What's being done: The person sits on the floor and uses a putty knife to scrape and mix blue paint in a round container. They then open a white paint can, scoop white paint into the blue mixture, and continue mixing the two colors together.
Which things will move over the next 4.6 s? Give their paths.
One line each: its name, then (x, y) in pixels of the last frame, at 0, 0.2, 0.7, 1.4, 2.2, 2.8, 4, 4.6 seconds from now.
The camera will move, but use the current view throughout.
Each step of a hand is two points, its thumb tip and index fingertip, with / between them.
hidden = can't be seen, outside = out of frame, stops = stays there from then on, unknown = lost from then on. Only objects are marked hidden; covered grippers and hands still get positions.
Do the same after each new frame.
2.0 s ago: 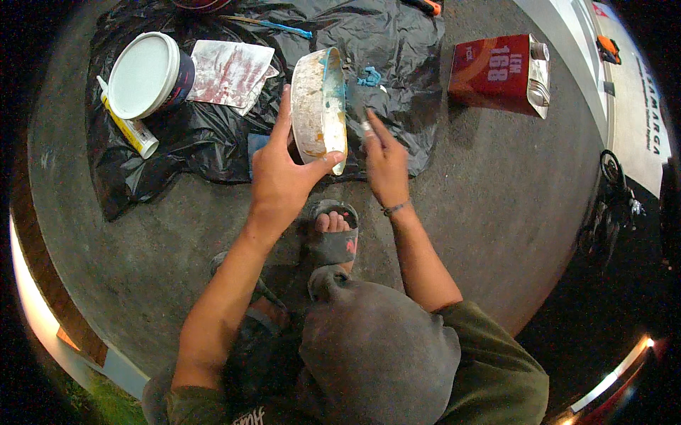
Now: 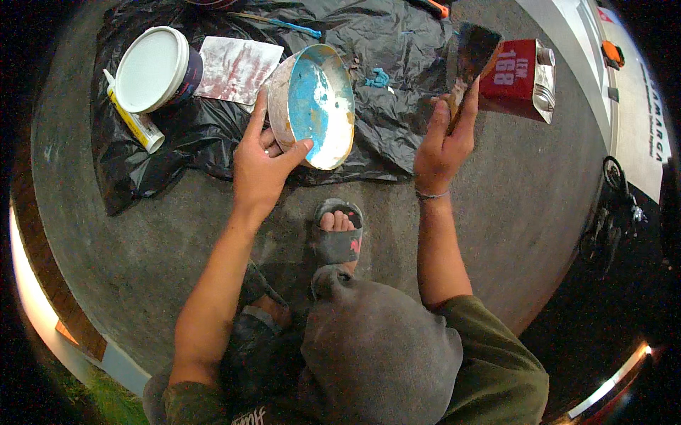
round paint-stained pan: (313, 106) (315, 102) (318, 105) (319, 106) (318, 107) (310, 101) (374, 62) (367, 74)
wooden-handled putty knife: (468, 69) (407, 100) (345, 107) (348, 135) (355, 162) (392, 88) (489, 56) (576, 75)
left hand: (312, 142)/(266, 93) (312, 140)/(268, 92) (312, 138)/(280, 78) (315, 139)/(283, 77) (308, 131)/(276, 80) (307, 125)/(260, 78) (340, 101)/(352, 86) (350, 83)/(352, 71)
right hand: (439, 104)/(472, 81) (401, 126)/(411, 97) (362, 128)/(357, 112) (365, 153)/(359, 134) (376, 163)/(365, 180) (392, 105)/(401, 84) (472, 100)/(488, 70) (469, 102)/(472, 85)

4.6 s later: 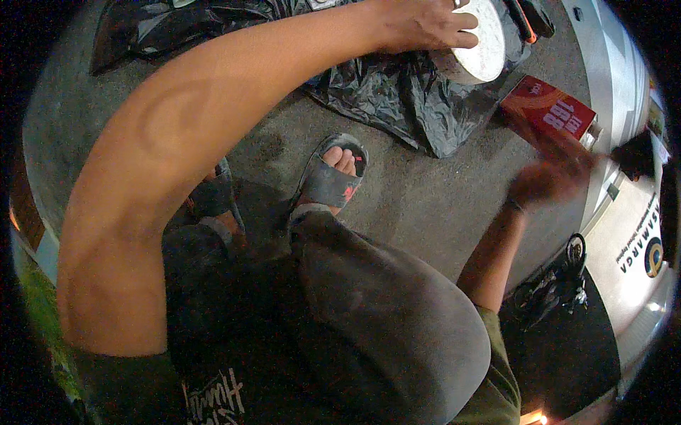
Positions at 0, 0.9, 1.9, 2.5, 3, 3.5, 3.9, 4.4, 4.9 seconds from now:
round paint-stained pan: (475, 42) (450, 11) (423, 15) (426, 28) (421, 39) (414, 14) (390, 22) (392, 29) (286, 49)
wooden-handled putty knife: (623, 159) (564, 128) (515, 90) (488, 77) (515, 53) (521, 94) (505, 95) (478, 76) (470, 75)
left hand: (454, 39)/(462, 31) outside (357, 5)/outside (362, 48)/(357, 5) (363, 59)/(356, 17) (334, 6)/(347, 11) (310, 10)/(322, 3) (348, 48)/(347, 15) (219, 33)/(227, 3)
right hand: (532, 120)/(537, 108) (553, 151)/(551, 134) (510, 115)/(511, 101) (495, 92)/(483, 77) (525, 82)/(516, 60) (496, 112)/(521, 104) (495, 116)/(509, 112) (470, 99)/(482, 90) (471, 101)/(486, 94)

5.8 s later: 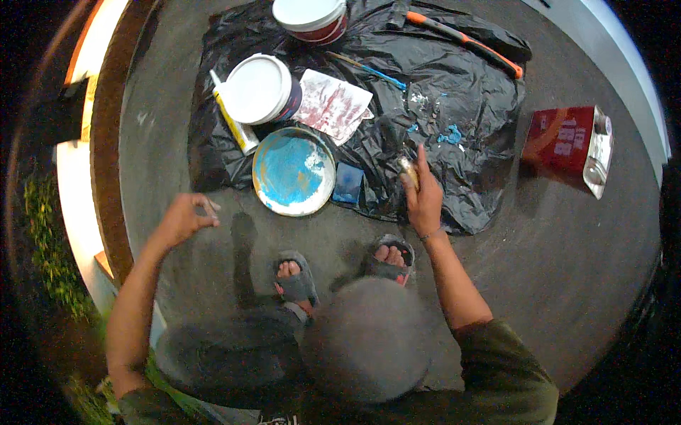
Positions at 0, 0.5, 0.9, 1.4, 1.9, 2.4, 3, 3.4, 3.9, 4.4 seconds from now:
wooden-handled putty knife: (400, 157) (384, 157) (434, 162) (424, 158) (435, 144) (457, 154) (479, 155) (467, 156) (445, 156) (431, 142)
red-stained white scraper card: (352, 121) (352, 121) (352, 121) (352, 121) (352, 121) (343, 133) (390, 129) (400, 111) (404, 134) (424, 147)
left hand: (215, 224)/(213, 216) (240, 157)/(244, 123) (314, 132)/(335, 96) (267, 169)/(267, 150) (327, 135)/(338, 117) (365, 116)/(369, 112) (371, 105)/(381, 92) (375, 91)/(373, 88) (387, 147)/(382, 145) (403, 158)/(431, 133)
right hand: (407, 175)/(422, 145) (409, 184)/(422, 152) (434, 181)/(467, 163) (427, 189)/(454, 168) (435, 176)/(461, 162) (458, 179)/(477, 168) (477, 180)/(494, 171) (462, 174)/(474, 160) (451, 171)/(447, 146) (431, 157)/(435, 138)

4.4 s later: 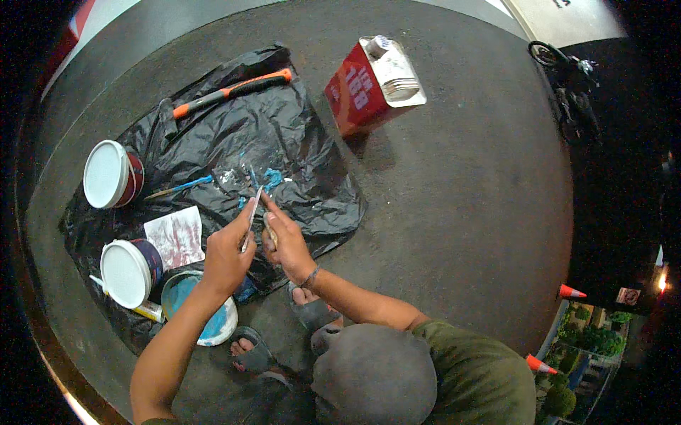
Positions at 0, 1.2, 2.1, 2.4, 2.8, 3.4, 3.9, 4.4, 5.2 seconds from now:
wooden-handled putty knife: (261, 202) (285, 170) (260, 200) (285, 177) (240, 202) (295, 180) (303, 219) (296, 201) (308, 208)
red-stained white scraper card: (253, 216) (278, 199) (212, 195) (227, 208) (226, 204) (214, 211) (225, 205) (252, 211) (209, 216)
left hand: (249, 236)/(250, 200) (270, 234)/(274, 191) (210, 212)/(209, 210) (229, 227)/(225, 211) (233, 226)/(230, 203) (199, 241)/(190, 257) (216, 241)/(207, 242) (246, 247)/(243, 244) (200, 250)/(197, 248)
right hand: (268, 214)/(262, 195) (292, 196)/(283, 180) (267, 224)/(264, 196) (284, 207)/(290, 180) (250, 238)/(242, 200) (297, 201)/(308, 168) (327, 232)/(325, 191) (313, 214)/(314, 178) (309, 216)/(317, 186)

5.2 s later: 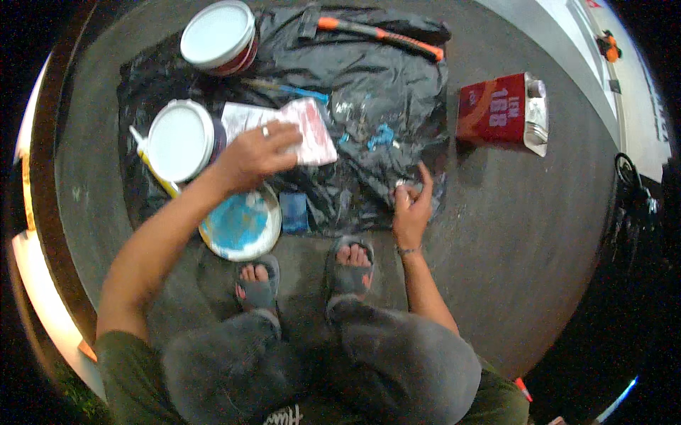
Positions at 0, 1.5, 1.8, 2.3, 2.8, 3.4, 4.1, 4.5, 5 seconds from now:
wooden-handled putty knife: (398, 178) (392, 152) (333, 187) (366, 178) (354, 200) stops
red-stained white scraper card: (309, 133) (335, 141) (295, 114) (276, 127) (270, 131) stops
left hand: (282, 160)/(281, 157) (325, 156)/(307, 160) (292, 110)/(277, 110) (264, 104)/(253, 84) (206, 117)/(207, 88) (187, 122)/(179, 96) (201, 171)/(195, 110) (197, 161)/(200, 111) (190, 169)/(206, 110)
right hand: (397, 186)/(417, 164) (393, 161)/(390, 137) (344, 210)/(351, 178) (369, 197)/(398, 163) (385, 225)/(394, 204) (358, 244)/(359, 226) (377, 252)/(377, 238) (382, 251)/(381, 238) (361, 244)/(359, 230)

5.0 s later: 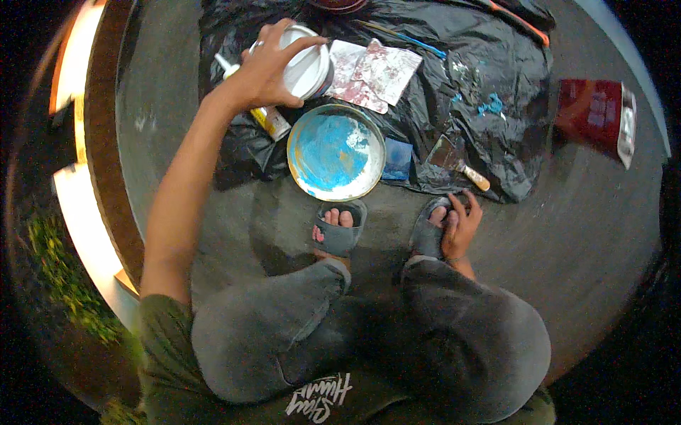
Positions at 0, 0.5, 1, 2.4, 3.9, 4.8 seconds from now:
left hand: (290, 97)/(321, 39) (270, 111)/(269, 77) (221, 59)/(225, 49) (286, 20)/(264, 23) (296, 8)/(274, 26) (298, 22)/(280, 17)

